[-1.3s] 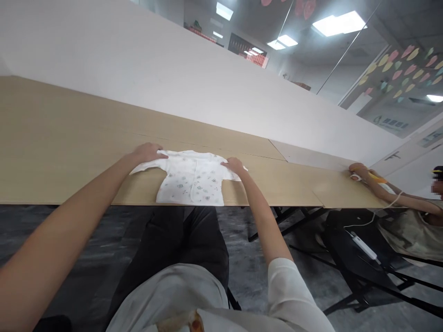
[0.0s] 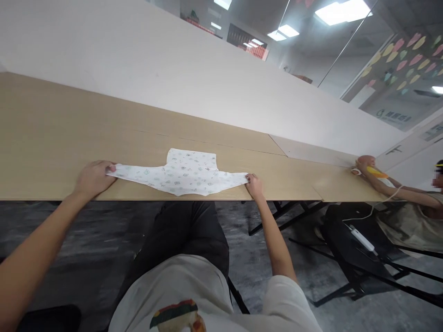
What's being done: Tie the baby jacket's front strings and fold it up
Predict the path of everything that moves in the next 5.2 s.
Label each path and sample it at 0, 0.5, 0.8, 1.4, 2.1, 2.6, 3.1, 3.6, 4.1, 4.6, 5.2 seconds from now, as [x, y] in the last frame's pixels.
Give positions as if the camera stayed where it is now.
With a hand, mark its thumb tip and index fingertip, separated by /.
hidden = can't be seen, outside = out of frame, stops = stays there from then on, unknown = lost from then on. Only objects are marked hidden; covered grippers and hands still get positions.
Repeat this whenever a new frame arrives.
right hand: [250, 182]/[245, 177] [253, 179]/[251, 175] [257, 175]/[253, 174] [252, 175]/[250, 174] [182, 175]/[179, 173] [184, 168]/[182, 162] [180, 180]/[177, 176] [195, 156]/[187, 159] [203, 172]/[198, 161] [205, 174]/[200, 169] [221, 179]/[215, 179]

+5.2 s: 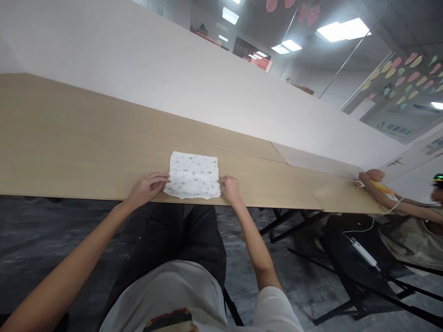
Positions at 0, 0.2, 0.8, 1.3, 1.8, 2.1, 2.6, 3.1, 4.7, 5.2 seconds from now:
left hand: [167, 183]/[172, 183] [167, 193]/[172, 189] [169, 169]/[175, 166] [175, 161]/[175, 156] [173, 162]/[175, 157] [175, 162]/[177, 160] [174, 162]/[174, 162] [171, 157]/[171, 158] [143, 155]/[135, 152] [183, 157]/[184, 159]
right hand: [222, 183]/[216, 183] [223, 191]/[215, 187] [224, 176]/[219, 177] [217, 166]/[217, 163] [220, 168]/[220, 161] [216, 166]/[214, 162] [217, 167]/[214, 165] [217, 167]/[215, 165] [236, 171]/[241, 171] [215, 161]/[212, 158]

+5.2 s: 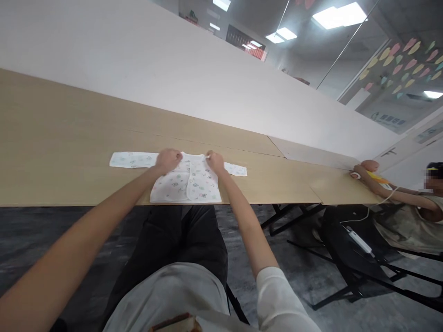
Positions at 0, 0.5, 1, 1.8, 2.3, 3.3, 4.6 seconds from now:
left hand: [177, 156]/[179, 158] [190, 163]/[191, 162] [190, 159]/[191, 161] [192, 161]/[192, 162] [188, 168]/[192, 160] [190, 169]/[192, 171] [189, 178]/[188, 180]
right hand: [211, 159]/[208, 156] [196, 162]/[193, 161] [197, 161]/[194, 163] [197, 162]/[193, 158] [197, 163]/[191, 161] [195, 170]/[193, 171] [196, 177]/[194, 176]

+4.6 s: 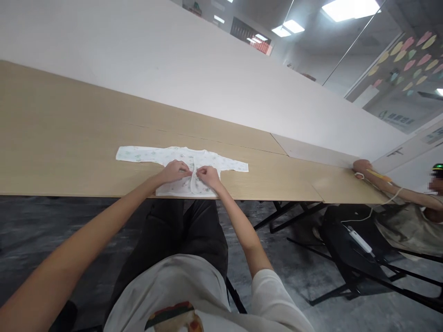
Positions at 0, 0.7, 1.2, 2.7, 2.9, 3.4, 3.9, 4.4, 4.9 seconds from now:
left hand: [192, 173]/[190, 176] [196, 173]/[194, 176] [191, 170]/[193, 170] [194, 155]/[195, 157] [194, 157]/[195, 158] [193, 156]/[194, 155] [194, 155]/[194, 155] [193, 156]/[194, 156] [191, 157]/[192, 156]
right hand: [199, 172]/[196, 171] [199, 174]/[193, 174] [193, 174]/[192, 172] [196, 159]/[195, 156] [199, 159]/[197, 155] stops

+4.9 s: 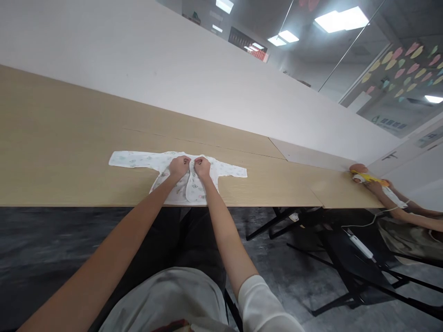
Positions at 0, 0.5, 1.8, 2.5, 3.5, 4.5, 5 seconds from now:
left hand: [188, 161]/[190, 161] [188, 169]/[192, 167] [191, 167]/[193, 167] [191, 167]/[192, 165] [187, 170]/[190, 169] [190, 179]/[191, 180] [189, 179]/[188, 182]
right hand: [197, 163]/[193, 162] [190, 165]/[188, 164] [194, 170]/[192, 162] [194, 169]/[193, 163] [191, 170]/[192, 172] [195, 180]/[192, 174] [193, 182]/[191, 176]

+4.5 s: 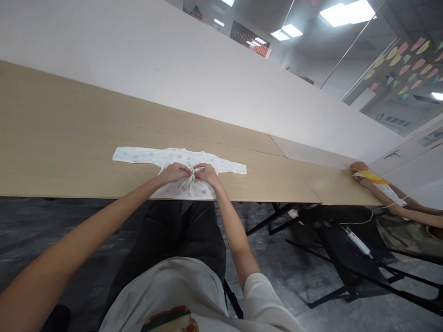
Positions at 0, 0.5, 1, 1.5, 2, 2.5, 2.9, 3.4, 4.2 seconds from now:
white patterned baby jacket: [188, 173] [188, 173] [189, 174] [190, 173] [186, 173] [193, 147] [189, 142] [192, 167] [192, 167]
left hand: [191, 175]/[192, 175] [190, 175]/[190, 177] [185, 171]/[188, 172] [190, 175]/[194, 170] [162, 153]/[160, 147] [155, 120]/[150, 122] [145, 132]/[143, 132] [126, 168]/[131, 160] [118, 169]/[124, 162]
right hand: [195, 176]/[193, 170] [194, 177]/[192, 172] [195, 177]/[193, 176] [184, 195]/[182, 195] [213, 159]/[214, 158] [229, 133]/[233, 138] [229, 145]/[233, 148] [243, 179]/[239, 178] [254, 181]/[248, 175]

